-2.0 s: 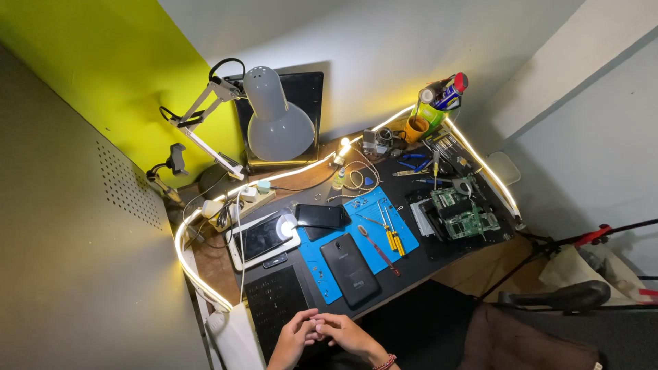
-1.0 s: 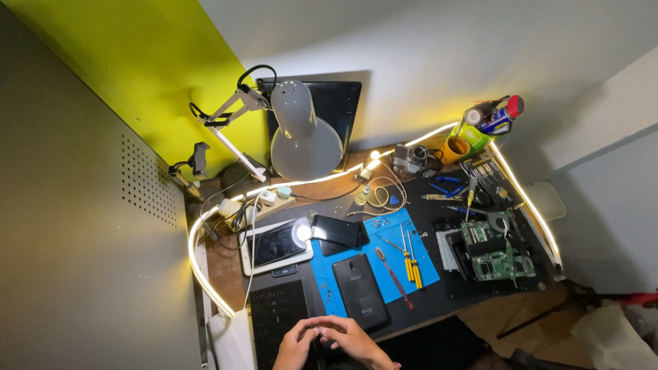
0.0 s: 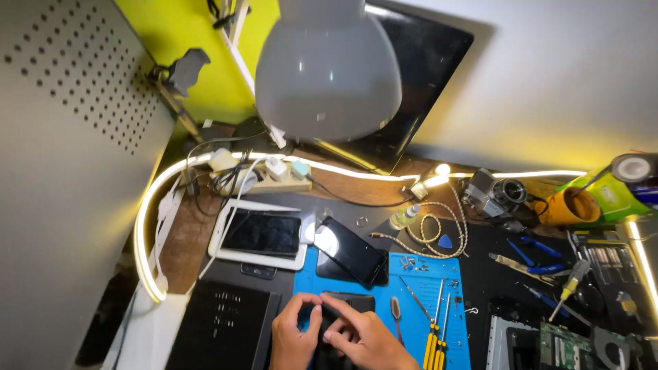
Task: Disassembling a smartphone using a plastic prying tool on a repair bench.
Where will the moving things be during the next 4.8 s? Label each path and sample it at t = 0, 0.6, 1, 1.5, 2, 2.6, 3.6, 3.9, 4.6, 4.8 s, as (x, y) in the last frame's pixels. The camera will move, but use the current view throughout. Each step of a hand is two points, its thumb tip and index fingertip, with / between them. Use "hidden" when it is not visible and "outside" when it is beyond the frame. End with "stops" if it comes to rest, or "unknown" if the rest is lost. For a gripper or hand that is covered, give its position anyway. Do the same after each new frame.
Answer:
left hand: (315, 308)/(319, 306) outside/(331, 361) (325, 354)/(329, 343) (309, 347)/(318, 340) (312, 314)/(326, 310) (363, 313)/(368, 305) (350, 325)/(364, 318) (351, 325)/(364, 317) (349, 325)/(364, 320) (349, 327)/(365, 322)
right hand: (326, 334)/(319, 294) outside (360, 330)/(356, 295) (372, 286)/(371, 250) (371, 290)/(364, 259) (404, 282)/(398, 251) (413, 346)/(409, 314) (407, 325)/(401, 291) (415, 339)/(408, 307) (406, 343)/(407, 312)

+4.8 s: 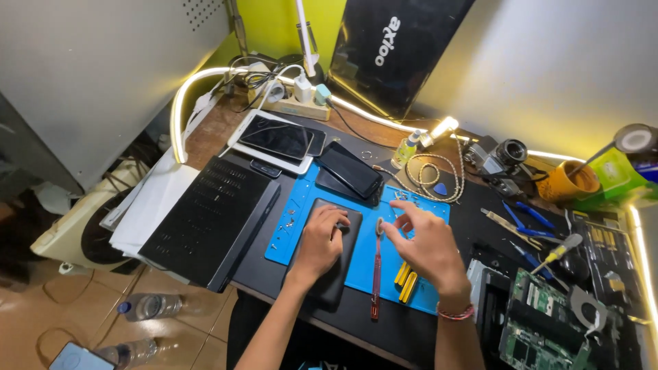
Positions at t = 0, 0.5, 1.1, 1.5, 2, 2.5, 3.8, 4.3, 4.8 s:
red toothbrush: (377, 269) (380, 270) (465, 255) stops
pair of yellow-handled screwdrivers: (406, 277) (406, 277) (406, 277) (406, 277) (420, 276) (468, 263) hidden (468, 259) (468, 259)
thin metal screwdriver: (403, 226) (403, 226) (403, 226) (403, 226) (403, 226) (403, 226) (471, 218) stops
left hand: (332, 228)/(348, 226) (337, 228)/(352, 226) (344, 229)/(354, 224) (345, 230)/(353, 224) (344, 230)/(352, 225) (344, 231)/(352, 224) (344, 231)/(351, 224) (346, 229)/(354, 223) (327, 223)/(339, 210)
right hand: (381, 225)/(389, 206) (377, 247)/(384, 236) (476, 230)/(481, 227) (405, 250)/(427, 247) (420, 258)/(428, 250) (469, 244)/(477, 243) (462, 235)/(464, 245) (416, 224)/(425, 222) (337, 226)/(347, 208)

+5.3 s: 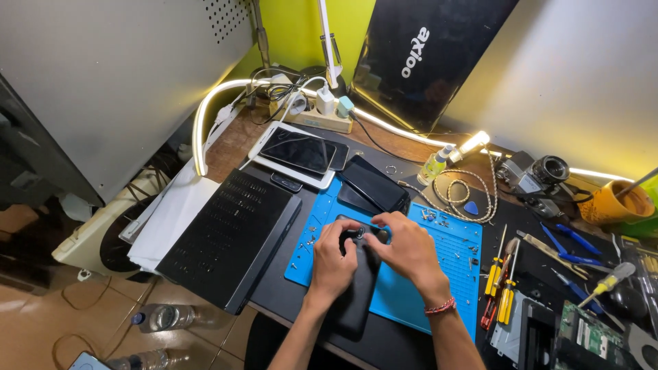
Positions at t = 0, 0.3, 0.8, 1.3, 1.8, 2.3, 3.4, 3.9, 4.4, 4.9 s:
stack of two black smartphones: (373, 187) (368, 182) (371, 186) (371, 195) (371, 193) (375, 184) (374, 161) (378, 159) (372, 159) (384, 143)
right hand: (365, 235)/(372, 223) (368, 194)/(382, 169) (374, 206)/(387, 173) (373, 220)/(375, 178) (374, 216)/(377, 176) (378, 205)/(385, 168) (379, 184)/(384, 149) (381, 183)/(391, 148) (378, 185)/(382, 148) (387, 173)/(395, 138)

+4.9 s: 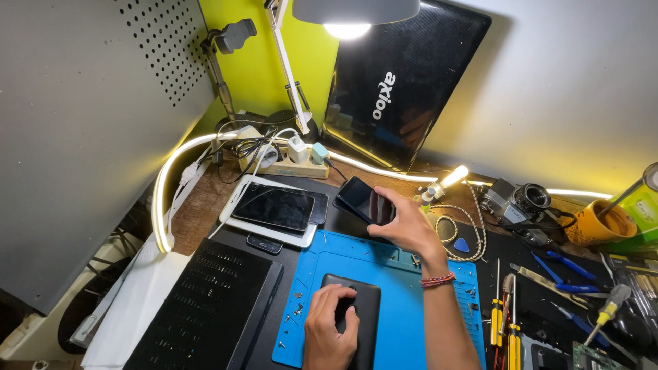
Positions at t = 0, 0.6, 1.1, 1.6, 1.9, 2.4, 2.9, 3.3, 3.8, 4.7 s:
stack of two black smartphones: (365, 203) (358, 221) (358, 213) (357, 213) (360, 220) (356, 212) (357, 216) (368, 222) stops
left hand: (351, 310)/(354, 294) (351, 309)/(356, 295) (353, 309)/(357, 296) (354, 310)/(358, 296) (354, 310)/(358, 296) (354, 310)/(359, 297) (354, 311)/(359, 299) (353, 312)/(360, 301) (315, 299)/(324, 290) (268, 241)/(277, 235)
right hand: (371, 230)/(375, 189) (364, 239)/(366, 210) (369, 240)/(366, 198) (366, 238)/(366, 197) (369, 243)/(367, 203) (363, 236)/(362, 195) (377, 234)/(359, 203) (364, 218)/(351, 194) (336, 239)/(314, 228) (298, 233)/(300, 198)

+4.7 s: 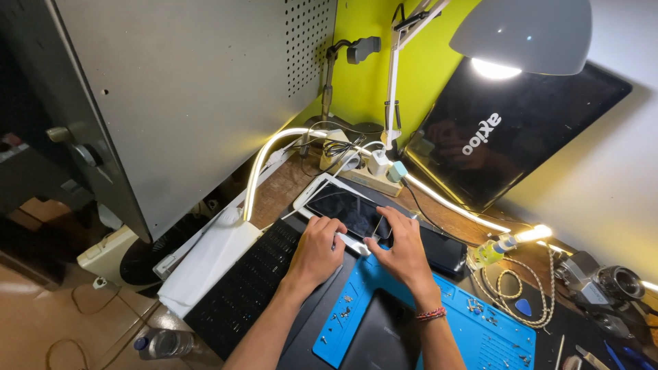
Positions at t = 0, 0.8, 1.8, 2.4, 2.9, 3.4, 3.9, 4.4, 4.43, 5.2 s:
silver-backed smartphone with black screen: (344, 210) (348, 216) (362, 222) (360, 256) (381, 287) outside outside outside outside outside
black Samsung tablet: (386, 337) (386, 337) (386, 337) (386, 337) (386, 337) (376, 364) (377, 369) (378, 364) (379, 366) (288, 316)
left hand: (336, 238)/(345, 235) (335, 236)/(342, 228) (337, 218)/(327, 206) (343, 227)/(344, 212) (376, 254)/(374, 237) (413, 360)/(413, 313) outside/(414, 314) outside/(414, 318) outside/(415, 319) (326, 326)/(331, 261)
right hand: (367, 240)/(376, 208) (351, 249)/(376, 211) (401, 239)/(372, 240) (368, 251)/(355, 231) (392, 292)/(404, 245) outside/(483, 340) outside/(489, 352) outside/(471, 359) outside/(465, 359) (322, 319)/(344, 280)

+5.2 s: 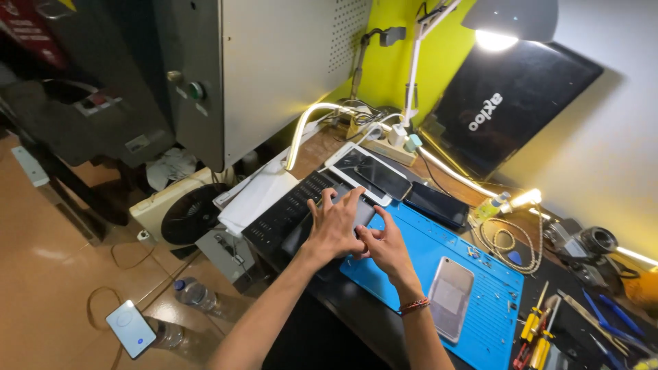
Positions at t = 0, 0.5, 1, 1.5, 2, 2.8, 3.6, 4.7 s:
silver-backed smartphone with black screen: (449, 298) (449, 298) (455, 297) (453, 298) (453, 297) (455, 280) (443, 264) (464, 264)
black Samsung tablet: (327, 231) (315, 223) stops
left hand: (357, 239)/(363, 192) (342, 232)/(350, 193) (441, 269)/(437, 243) (455, 270)/(442, 258) (453, 275)/(446, 259) (460, 254)/(453, 243) (453, 252)/(450, 229) (455, 248)/(461, 220)
right hand: (356, 227)/(372, 208) (346, 224)/(365, 203) (460, 278)/(474, 252) (441, 321)/(464, 273) (444, 317)/(467, 270) (448, 295)/(485, 246) (458, 257)/(469, 243) (470, 258)/(466, 244)

